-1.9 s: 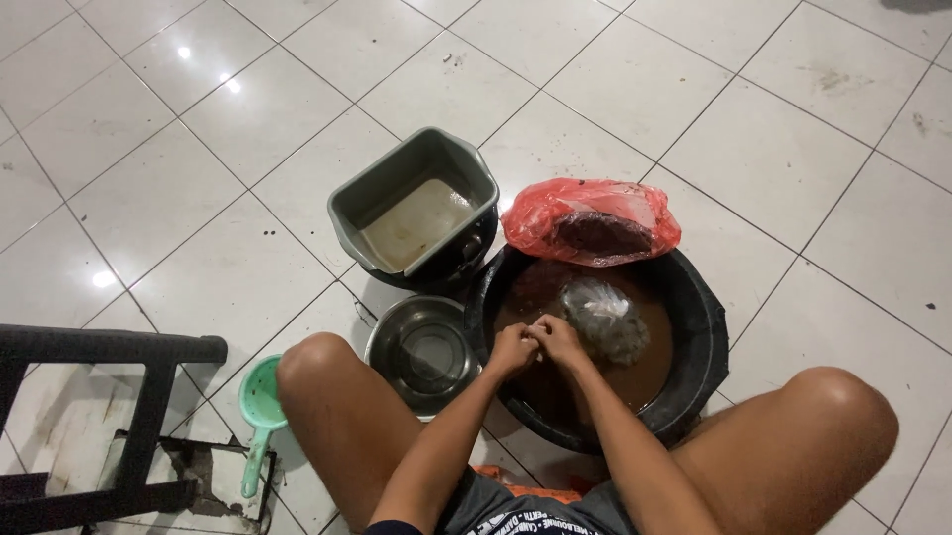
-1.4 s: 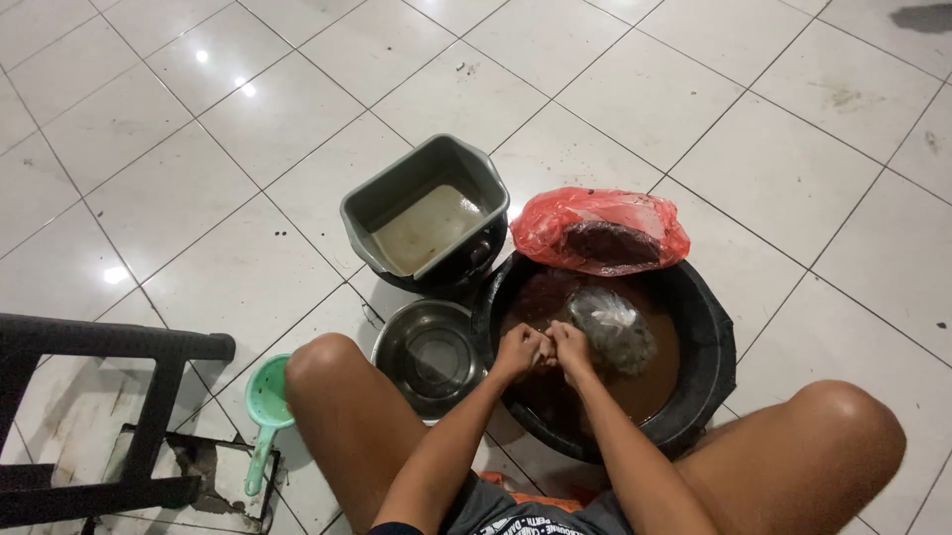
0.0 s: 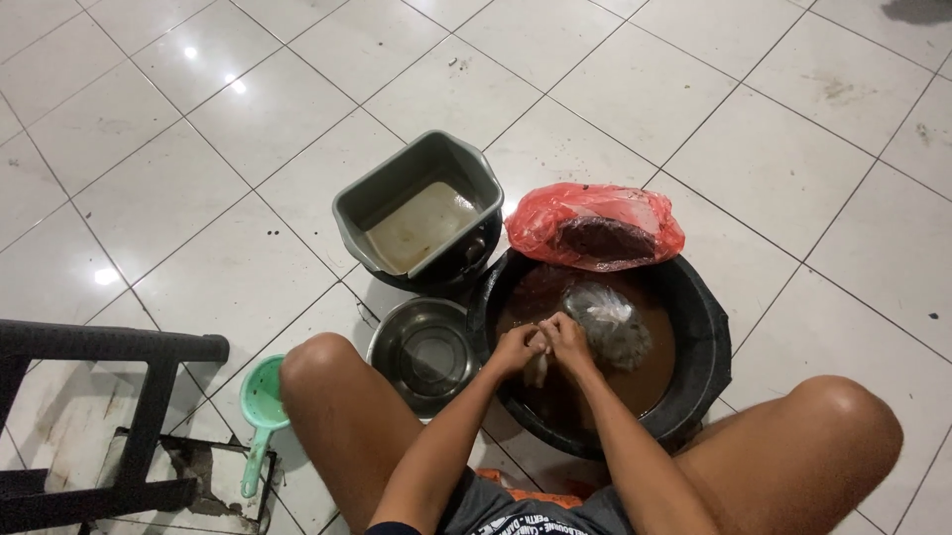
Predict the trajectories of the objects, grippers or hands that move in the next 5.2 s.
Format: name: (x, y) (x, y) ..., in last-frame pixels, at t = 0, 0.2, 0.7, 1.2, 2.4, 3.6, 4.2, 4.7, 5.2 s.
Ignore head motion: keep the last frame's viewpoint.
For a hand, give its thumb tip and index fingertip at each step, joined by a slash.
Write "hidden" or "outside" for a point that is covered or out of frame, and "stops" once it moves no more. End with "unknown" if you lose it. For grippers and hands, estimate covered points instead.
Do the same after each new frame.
small pale squid: (537, 354) (539, 354) (536, 343) (533, 342) (526, 335) (529, 340) (542, 341) (533, 344) (529, 341)
left hand: (544, 347)/(540, 329) (542, 343)/(536, 337) (539, 336)/(534, 334) (533, 333)/(530, 335) (523, 331)/(529, 328) (523, 333)/(536, 329) (526, 326)/(534, 324) (523, 337)/(529, 331) (526, 338)/(534, 344)
right hand: (543, 322)/(546, 329) (545, 321)/(544, 331) (543, 326)/(539, 330) (541, 330)/(539, 323) (531, 327)/(532, 320) (532, 329)/(531, 325) (567, 349)/(569, 348) (555, 344)/(547, 344) (536, 339)/(530, 332)

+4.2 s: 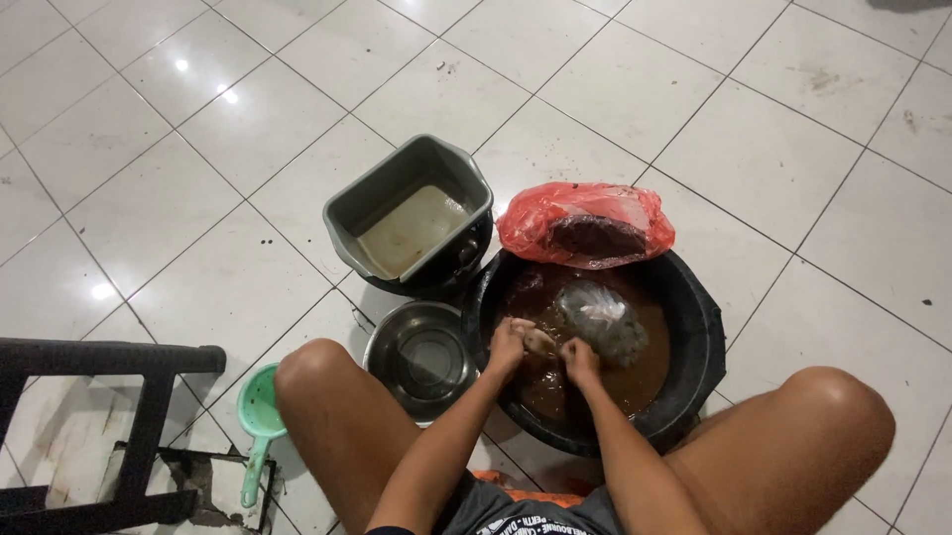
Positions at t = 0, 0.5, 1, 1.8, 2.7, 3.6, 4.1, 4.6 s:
small pale squid: (537, 340) (528, 344) (524, 341) (536, 335) (539, 336) (533, 327) stops
left hand: (520, 325)/(528, 323) (518, 337)/(524, 331) (521, 338)/(529, 343) (538, 338)/(532, 330) (537, 336)/(537, 334) (531, 325)/(529, 319) (522, 325)/(522, 313) (533, 322)/(534, 322)
right hand: (563, 347)/(566, 347) (550, 343)/(542, 343) (531, 339)/(524, 332) (540, 323)/(539, 326) (542, 319)/(539, 323) stops

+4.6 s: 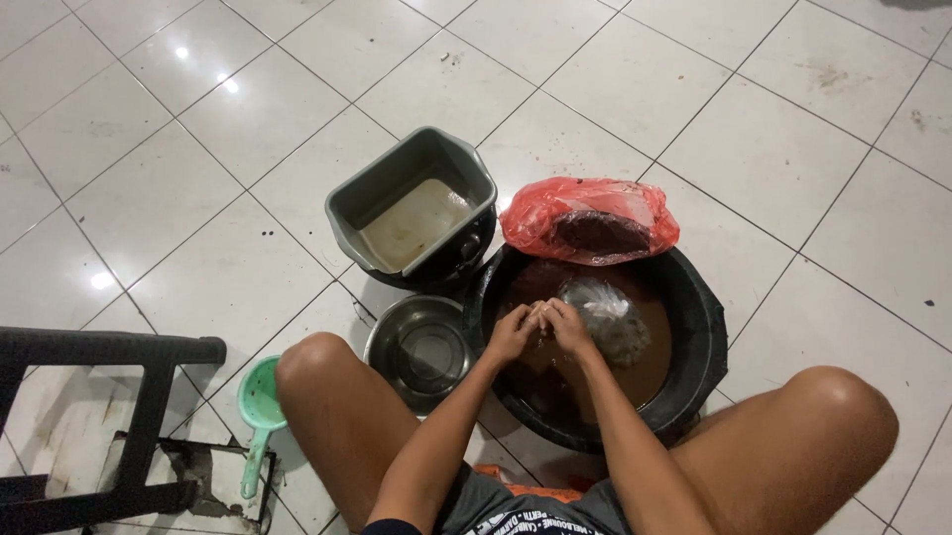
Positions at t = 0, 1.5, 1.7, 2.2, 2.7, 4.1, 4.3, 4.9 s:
left hand: (536, 318)/(536, 318) (531, 323)/(532, 318) (531, 323)/(532, 319) (536, 326)/(532, 322) (535, 303)/(533, 300) (536, 299)/(538, 291) stops
right hand: (544, 308)/(542, 320) (546, 315)/(539, 315) (546, 316)/(540, 315) (551, 307)/(544, 304) (572, 293)/(563, 288) (548, 292)/(547, 296) (551, 297)/(544, 295) (554, 298)/(546, 293)

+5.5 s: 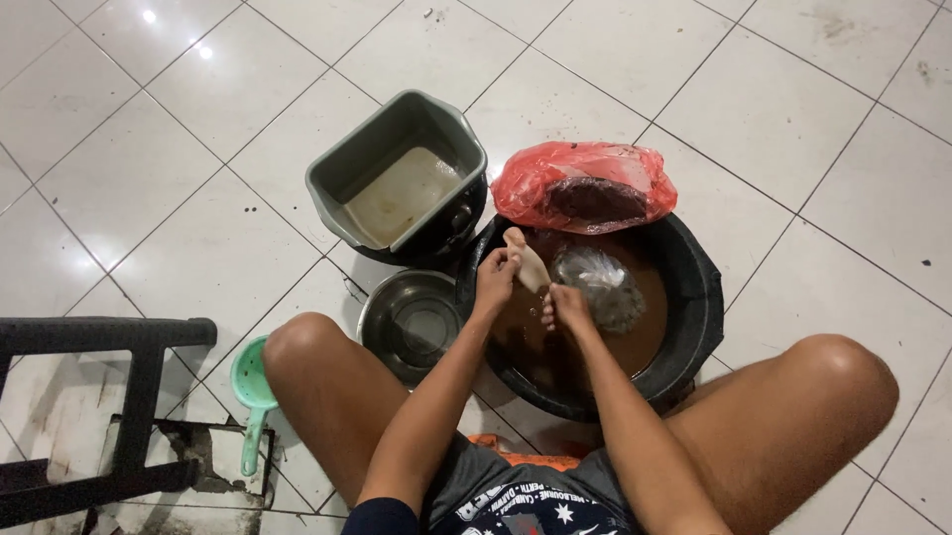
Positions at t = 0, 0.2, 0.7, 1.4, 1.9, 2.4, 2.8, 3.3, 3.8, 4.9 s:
small pale squid: (530, 265) (520, 258) (525, 278) (520, 282) (515, 280) (519, 283) (518, 284) (520, 284) (527, 285) (516, 290)
left hand: (517, 255)/(521, 255) (504, 255)/(507, 253) (513, 278)/(516, 269) (511, 277)/(511, 267) (508, 277)/(506, 271) (514, 280)/(511, 273) (510, 277)/(506, 269) (512, 279)/(507, 272) (525, 288)/(518, 278) (514, 290)/(506, 281)
right hand: (551, 286)/(548, 299) (563, 317)/(568, 314) (542, 279)/(546, 279) (524, 289)/(523, 290) (529, 290)/(533, 298) (535, 295)/(536, 299) (542, 293)/(536, 293) (532, 302)/(532, 312) (537, 309)/(542, 313) (563, 314)/(555, 307)

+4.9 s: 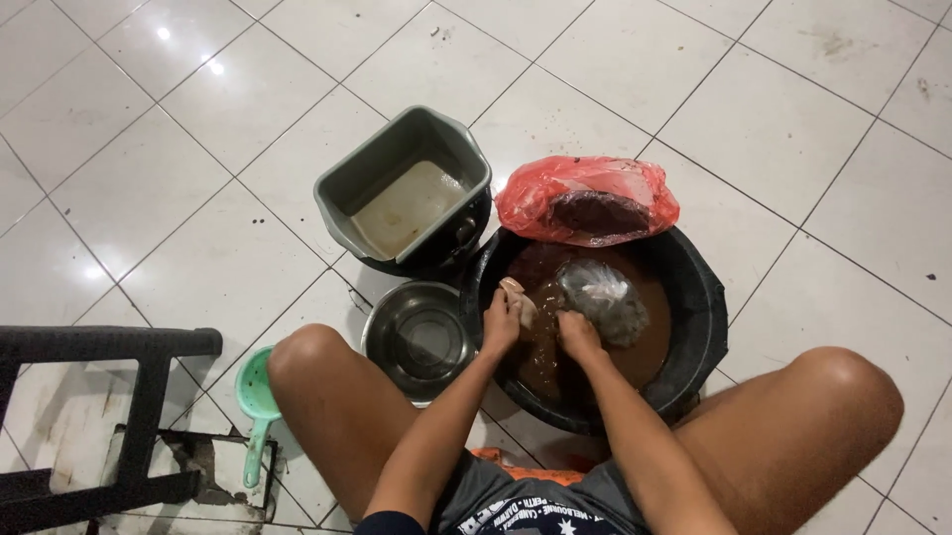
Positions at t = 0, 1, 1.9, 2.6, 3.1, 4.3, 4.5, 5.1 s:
small pale squid: (519, 302) (518, 302) (518, 300) (515, 301) (533, 312) (522, 330) (519, 323) (536, 328)
left hand: (518, 302)/(509, 293) (517, 304)/(510, 295) (516, 300)/(509, 291) (514, 303)/(511, 299) (532, 313)/(534, 310) (520, 308)/(515, 304) (516, 305)/(530, 303) (534, 304)/(536, 302)
right hand: (566, 325)/(558, 319) (616, 139)/(601, 133) (591, 173)/(594, 173) (530, 312)/(521, 317) (540, 297)/(539, 297) (543, 314)/(535, 313) (524, 309)/(525, 292) (547, 292)/(545, 300)

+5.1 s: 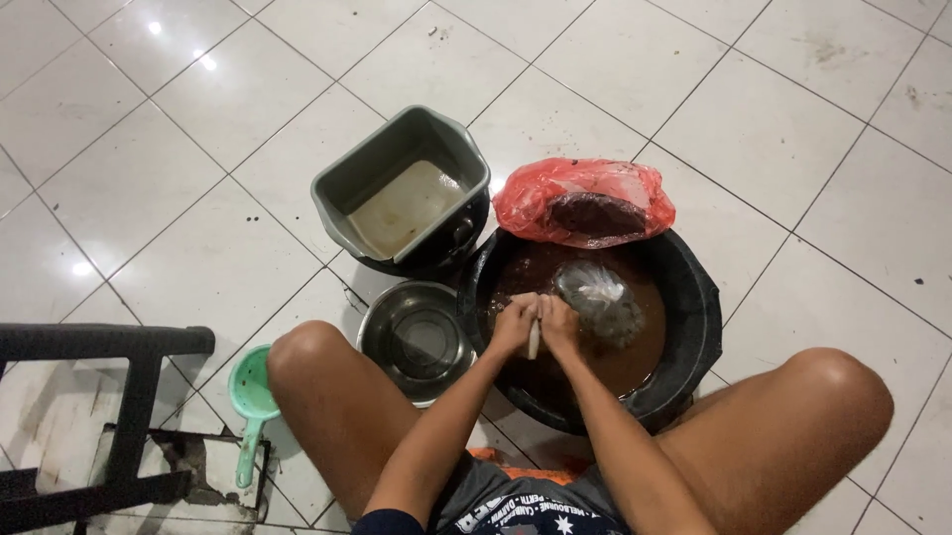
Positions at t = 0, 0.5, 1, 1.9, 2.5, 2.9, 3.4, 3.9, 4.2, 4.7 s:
small pale squid: (534, 330) (531, 325) (533, 323) (521, 335) (515, 324) (515, 317) (526, 314) (530, 320) (536, 313) (514, 292)
left hand: (533, 306)/(534, 304) (524, 310)/(528, 305) (525, 311)/(531, 306) (517, 310)/(521, 306) (500, 301)/(502, 301) (512, 307)/(517, 304) (518, 307)/(517, 306) (531, 314)/(523, 315) (528, 304)/(531, 303) (498, 290)/(504, 289)
right hand: (545, 295)/(543, 303) (531, 306)/(527, 310) (542, 304)/(533, 306) (523, 305)/(524, 305) (575, 335)/(586, 331) (522, 316)/(516, 315) (528, 312)/(539, 311) (532, 311)/(536, 316) (555, 299)/(548, 310) (561, 321)/(552, 325)

